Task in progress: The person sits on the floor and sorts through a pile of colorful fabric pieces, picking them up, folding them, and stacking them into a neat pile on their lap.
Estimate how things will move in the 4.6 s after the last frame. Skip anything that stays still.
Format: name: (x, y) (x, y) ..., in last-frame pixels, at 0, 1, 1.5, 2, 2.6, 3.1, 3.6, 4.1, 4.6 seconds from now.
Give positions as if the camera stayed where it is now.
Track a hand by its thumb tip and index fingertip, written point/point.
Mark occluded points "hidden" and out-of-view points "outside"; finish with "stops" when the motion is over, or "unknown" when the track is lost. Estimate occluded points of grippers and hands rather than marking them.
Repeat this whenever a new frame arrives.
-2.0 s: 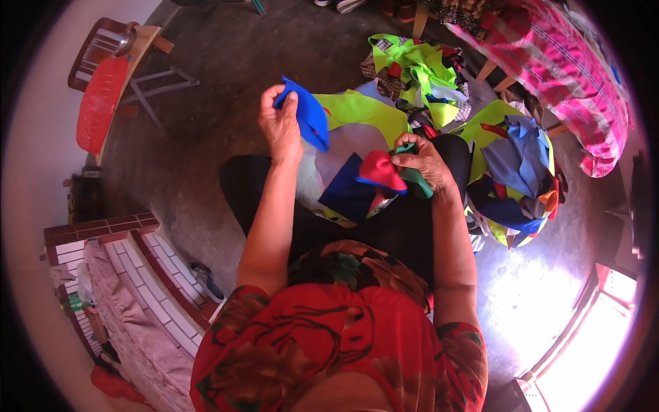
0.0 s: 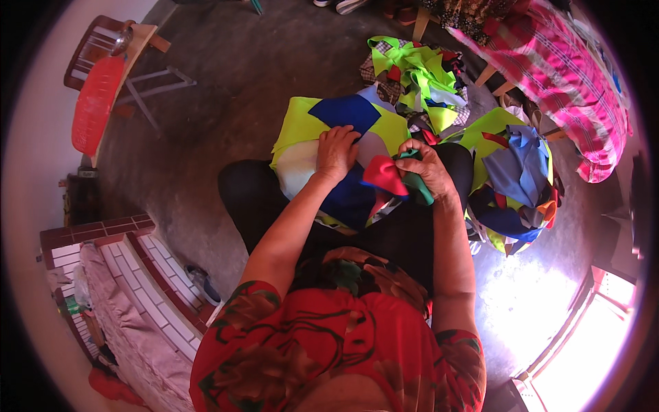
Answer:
short red fabric piece: (384, 174) (375, 153) (341, 142) (349, 111) (384, 131) (375, 131) stops
small blue fabric piece: (370, 184) (327, 165) (327, 165) (327, 165) (327, 165) (327, 165) (314, 154) (320, 149) (388, 151)
green fabric strip: (416, 181) (426, 172) (424, 168) (429, 169) (434, 169) stops
left hand: (355, 147)/(359, 133) (358, 140)/(361, 137) (313, 142)/(310, 139) (338, 99)/(345, 97) (365, 137)/(363, 129) (323, 153)/(318, 144) (341, 174)/(333, 161) (322, 157)/(318, 156) (361, 148)/(359, 146)
right hand: (398, 163)/(400, 154) (420, 138)/(420, 135) (424, 138)/(424, 134) (431, 138)/(431, 132) (441, 138)/(440, 133) stops

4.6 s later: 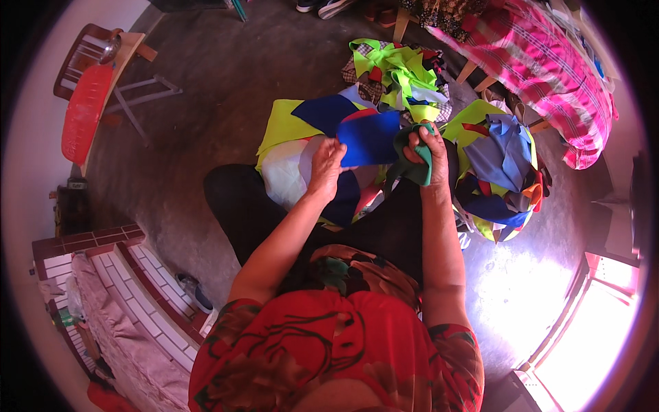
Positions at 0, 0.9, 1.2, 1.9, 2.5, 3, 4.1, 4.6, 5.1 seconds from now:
green fabric strip: (417, 161) (416, 162) (409, 158) (385, 155) (338, 156) (353, 158) (310, 116) (370, 29) (316, 109)
left hand: (345, 145)/(343, 143) (341, 165)/(336, 150) (389, 177)/(379, 156) (372, 160)/(369, 160) (301, 157)/(295, 151) (344, 154)/(325, 151) (272, 104)/(287, 87) (322, 11)/outside (269, 119)/(271, 121)
right hand: (424, 130)/(422, 123) (422, 129)/(418, 124) (418, 127)/(412, 122) (405, 126)/(401, 121) (383, 134)/(380, 136) (372, 144)/(372, 147) (394, 126)/(387, 134) (400, 127)/(387, 140) (384, 138)/(379, 146)

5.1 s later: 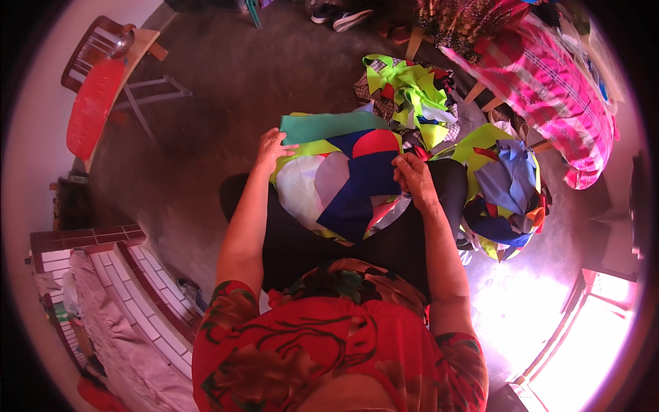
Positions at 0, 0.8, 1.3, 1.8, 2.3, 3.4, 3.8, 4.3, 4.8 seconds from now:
neon yellow fabric piece: hidden hidden hidden hidden hidden hidden (552, 184) (570, 201) (528, 208)
long red fabric piece: hidden hidden hidden hidden hidden hidden hidden (545, 195) (492, 203)
white fabric piece: hidden hidden hidden hidden hidden hidden hidden (544, 225) (508, 256)
left hand: (285, 131)/(286, 133) (296, 140)/(291, 128) (309, 156)/(308, 136) (307, 159)/(306, 138) stops
right hand: (399, 158)/(394, 166) (394, 164)/(392, 167) (391, 163)/(389, 162) (524, 210)/(528, 210) (546, 204)/(547, 201) (529, 182)/(531, 187) (548, 194)/(540, 194) (583, 218)/(577, 203) (554, 191)/(534, 174)

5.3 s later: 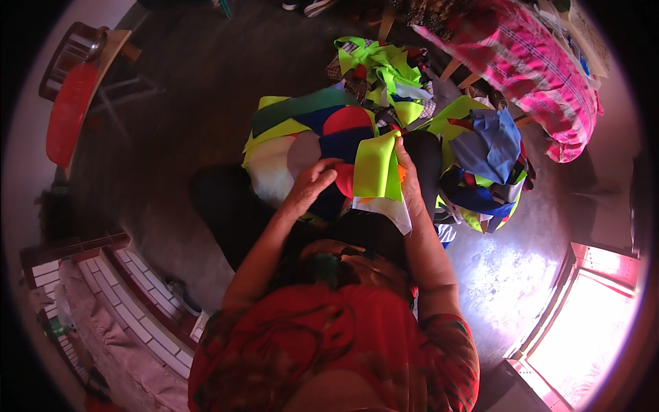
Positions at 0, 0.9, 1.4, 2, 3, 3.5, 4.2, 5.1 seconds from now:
neon yellow fabric piece: (377, 167) (297, 189) (252, 119) (268, 147) (248, 164) stops
long red fabric piece: (345, 179) (347, 214) (348, 199) (349, 197) (357, 171) (308, 170) (317, 170) (297, 125)
orange fabric triangle: (402, 174) (370, 202) (379, 194) (381, 193) (383, 180) (345, 173) (344, 157) (369, 144)
white fabric piece: (386, 211) (385, 223) (389, 217) (388, 214) (384, 202) (352, 191) (362, 179) (379, 174)
left hand: (335, 170)/(342, 163) (305, 159)/(309, 157) (251, 113)/(245, 95) (258, 153)/(248, 137) (341, 178)/(343, 160) (320, 168)/(321, 152) (302, 164)/(308, 153) (300, 113)/(293, 115)
right hand: (402, 140)/(383, 140) (346, 184)/(341, 179) (363, 168)/(359, 162) (365, 165)/(362, 159) (394, 138)/(383, 141) (383, 144)/(366, 133) (359, 156)/(347, 154) (387, 141)/(374, 141)

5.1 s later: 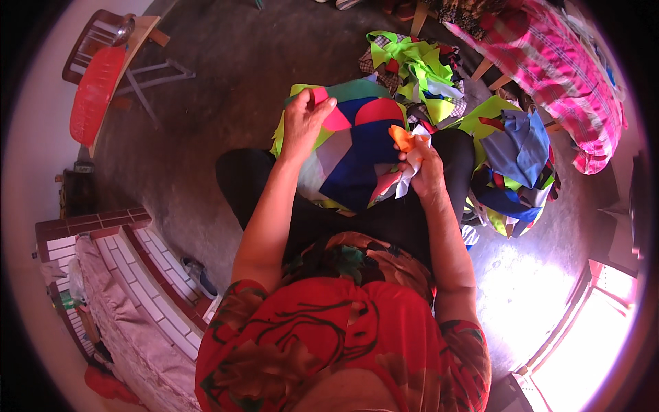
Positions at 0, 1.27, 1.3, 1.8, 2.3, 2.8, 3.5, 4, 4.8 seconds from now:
orange fabric triangle: (402, 137) (401, 135) (400, 135) (380, 152) (373, 147) (373, 153) (375, 160) (365, 120) (375, 103)
white fabric piece: (410, 168) (409, 163) (408, 163) (400, 169) (395, 167) (385, 173) (388, 176) (421, 148) (425, 156)
left hand: (334, 100)/(327, 102) (319, 132)/(318, 121) (321, 132)/(319, 121) (369, 149)/(367, 150) (361, 147)/(353, 137) (374, 159)/(365, 147) (375, 163)/(366, 158) (321, 128)/(333, 111) (361, 113)/(359, 114)
right hand: (420, 135)/(407, 134) (423, 133)/(399, 130) (422, 133)/(397, 129) (402, 141)/(379, 147) (398, 140)/(379, 142) (385, 161)/(370, 154) (384, 157)/(370, 159) (442, 139)/(428, 126) (441, 141)/(428, 135)

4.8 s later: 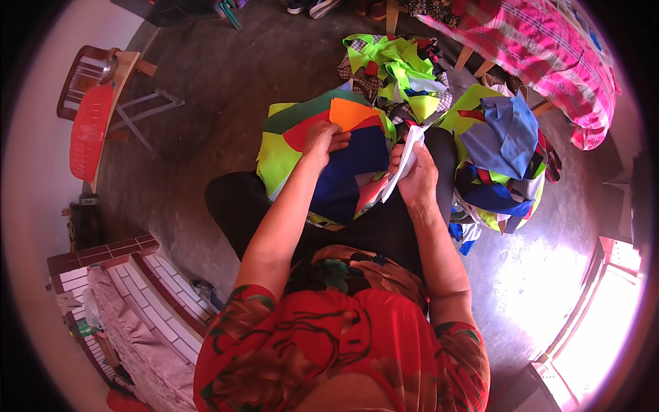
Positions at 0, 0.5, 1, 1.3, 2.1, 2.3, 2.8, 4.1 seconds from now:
white fabric piece: (404, 161) (403, 160) (393, 156) (381, 153) (376, 141) (381, 138) (386, 141) (369, 156)
left hand: (338, 125)/(337, 125) (339, 130)/(339, 135) (342, 153)/(340, 156) (370, 173)/(363, 161) (377, 180)/(372, 169) (378, 178)/(372, 166) (375, 174)/(372, 169) (352, 152)/(350, 149)
right hand: (419, 143)/(405, 139) (414, 142)/(402, 139) (397, 144)/(390, 138) (394, 145)/(386, 137) (397, 140)/(372, 138) (405, 137)/(377, 132) (409, 144)/(379, 128) (383, 153)/(373, 151)

